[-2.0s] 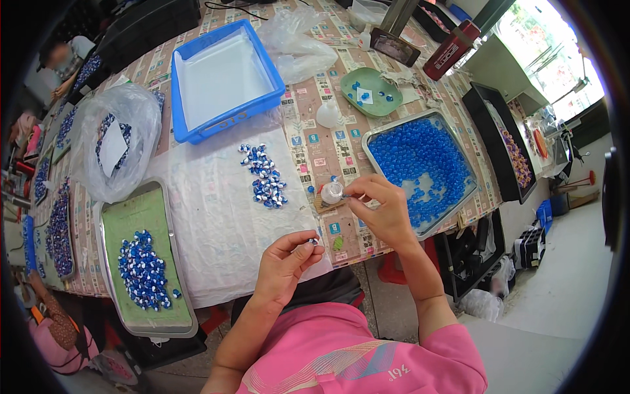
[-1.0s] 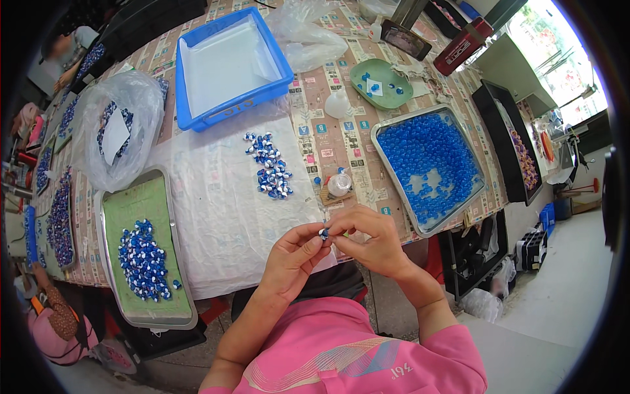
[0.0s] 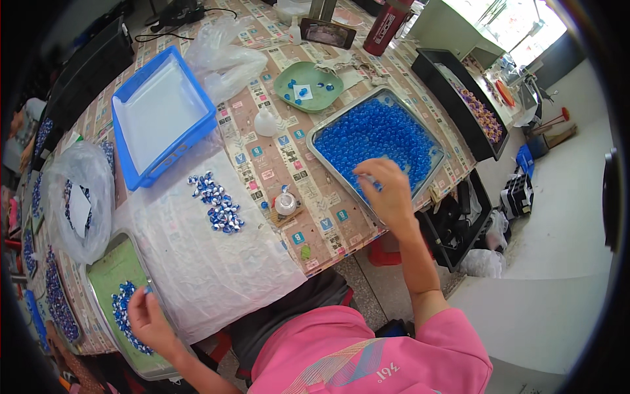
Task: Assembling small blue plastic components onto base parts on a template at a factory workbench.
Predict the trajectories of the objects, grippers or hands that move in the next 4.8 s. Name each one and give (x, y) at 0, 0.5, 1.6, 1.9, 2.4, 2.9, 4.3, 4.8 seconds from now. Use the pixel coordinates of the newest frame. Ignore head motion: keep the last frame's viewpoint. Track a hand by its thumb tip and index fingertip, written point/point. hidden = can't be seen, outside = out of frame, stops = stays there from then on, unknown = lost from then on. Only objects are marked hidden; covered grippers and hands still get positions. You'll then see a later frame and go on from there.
blue and white base part: hidden hidden hidden hidden hidden (275, 264) (257, 274) (261, 270)
translucent blue plastic cap: hidden hidden hidden (311, 234) (310, 240) (302, 247) (264, 209) (260, 271)
left hand: (150, 296)/(143, 288) (129, 307)/(121, 301) (241, 223)/(240, 212) (235, 236)/(234, 231) (235, 248)/(232, 239) (275, 269)/(272, 258) (250, 278)/(251, 267) (254, 276)/(255, 263)
right hand: (361, 184)/(357, 174) (379, 171)/(381, 162) (312, 247)/(305, 235) (313, 245)/(307, 230) (314, 246)/(309, 233) (304, 254)/(297, 240) (276, 216)/(269, 209) (272, 274)/(265, 268)

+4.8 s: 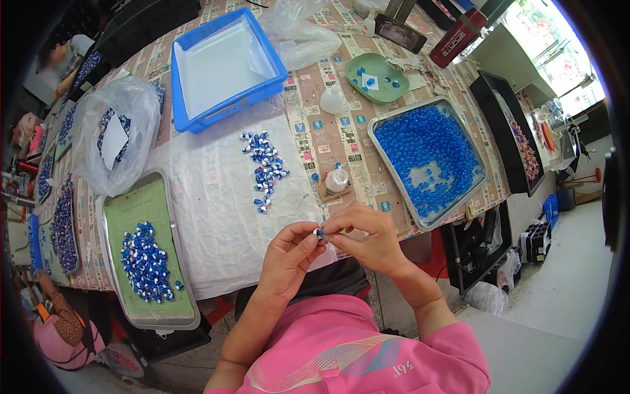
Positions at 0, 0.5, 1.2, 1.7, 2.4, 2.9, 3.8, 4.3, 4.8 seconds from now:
blue and white base part: hidden hidden hidden hidden (273, 211) (283, 227) (301, 237) (301, 230) (310, 236)
translucent blue plastic cap: hidden hidden hidden hidden (365, 204) (353, 208) (337, 175) (317, 221) (314, 236)
left hand: (310, 237)/(313, 226) (313, 246)/(317, 235) (155, 248)/(150, 240) (168, 247)/(160, 237) (275, 216)/(275, 203) (280, 232)/(280, 218) (294, 241)/(297, 230) (296, 236)/(298, 220) (301, 241)/(305, 227)
right hand: (332, 238)/(329, 230) (339, 249)/(334, 245) (445, 176)/(447, 167) (428, 183)/(428, 175) (366, 212)/(365, 197) (354, 215)/(351, 201) (346, 180)/(343, 173) (329, 223)/(326, 217) (325, 241)/(322, 238)

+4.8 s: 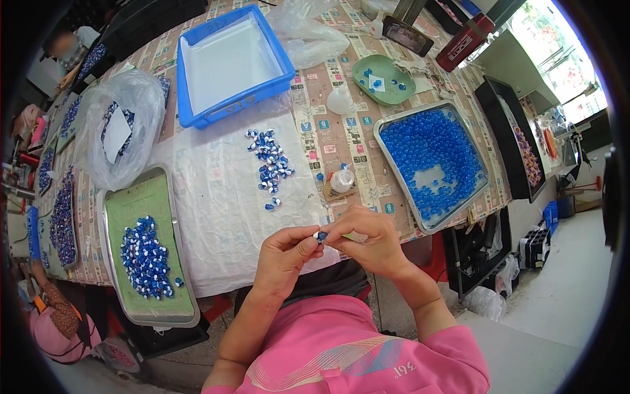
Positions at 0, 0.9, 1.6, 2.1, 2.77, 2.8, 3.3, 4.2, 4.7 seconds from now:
blue and white base part: (318, 236) (167, 237) hidden hidden hidden hidden hidden hidden hidden
translucent blue plastic cap: (323, 236) (170, 237) hidden hidden hidden hidden hidden hidden hidden
blue and white base part: (269, 207) (269, 207) (269, 207) (272, 209) (301, 227) (303, 228) (314, 230) (317, 230) (322, 235)
translucent blue plastic cap: hidden hidden hidden (398, 198) (369, 205) (368, 205) (363, 206) (345, 186) (331, 232)
left hand: (309, 241)/(314, 227) (171, 245)/(166, 236) (235, 231)/(230, 214) (286, 215)/(287, 203) (308, 227)/(310, 217) (309, 227)/(311, 217) (313, 229)/(318, 218) (306, 232)/(311, 222) (318, 233)/(325, 225)
right hand: (333, 242)/(331, 238) (441, 186)/(441, 175) (440, 189)/(440, 180) (395, 205)/(398, 188) (374, 213)/(371, 198) (373, 213)/(371, 198) (368, 211)/(364, 198) (354, 193)/(352, 184) (341, 238)/(337, 231)

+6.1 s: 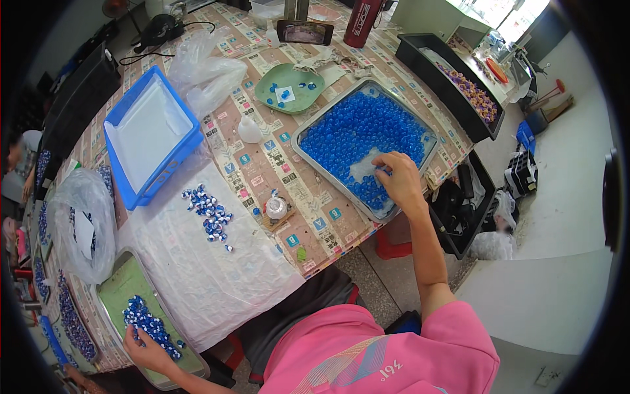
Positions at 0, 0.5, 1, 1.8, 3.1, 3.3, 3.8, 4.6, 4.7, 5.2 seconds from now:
blue and white base part: (228, 248) (228, 248) (236, 253) (250, 261) (250, 264) (250, 263) (247, 262) (254, 267) (255, 266) (266, 267)
translucent blue plastic cap: hidden (301, 213) (267, 234) (261, 243) (256, 252) (253, 253) (244, 238) (228, 234) (228, 253) (229, 286)
left hand: (138, 329)/(131, 324) (219, 274)/(210, 262) (213, 262)/(210, 255) (226, 275)/(227, 265) (219, 283)/(220, 271) (217, 283)/(218, 272) (211, 288)/(209, 273) (214, 295)/(209, 281) (219, 293)/(210, 278) (228, 292)/(226, 280)
right hand: (380, 174)/(376, 161) (310, 217)/(301, 203) (270, 242)/(264, 229) (264, 252)/(256, 238) (261, 259)/(252, 246) (259, 260)/(251, 246) (252, 242)/(244, 234) (237, 237)/(227, 229) (238, 255)/(228, 247) (238, 290)/(231, 281)

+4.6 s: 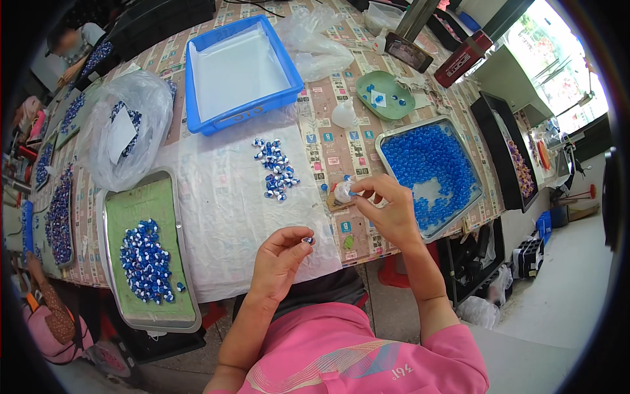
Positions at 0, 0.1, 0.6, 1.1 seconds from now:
blue and white base part: (309, 240) (312, 239) (328, 243) (331, 249)
translucent blue plastic cap: (352, 194) (347, 211) (333, 241) (335, 245)
left hand: (304, 246)/(304, 232) (311, 246)/(307, 229) (322, 248)/(322, 236) (325, 248)/(324, 241)
right hand: (358, 199)/(355, 189) (354, 216)/(352, 204) (339, 247)/(337, 237) (346, 247)/(346, 243)

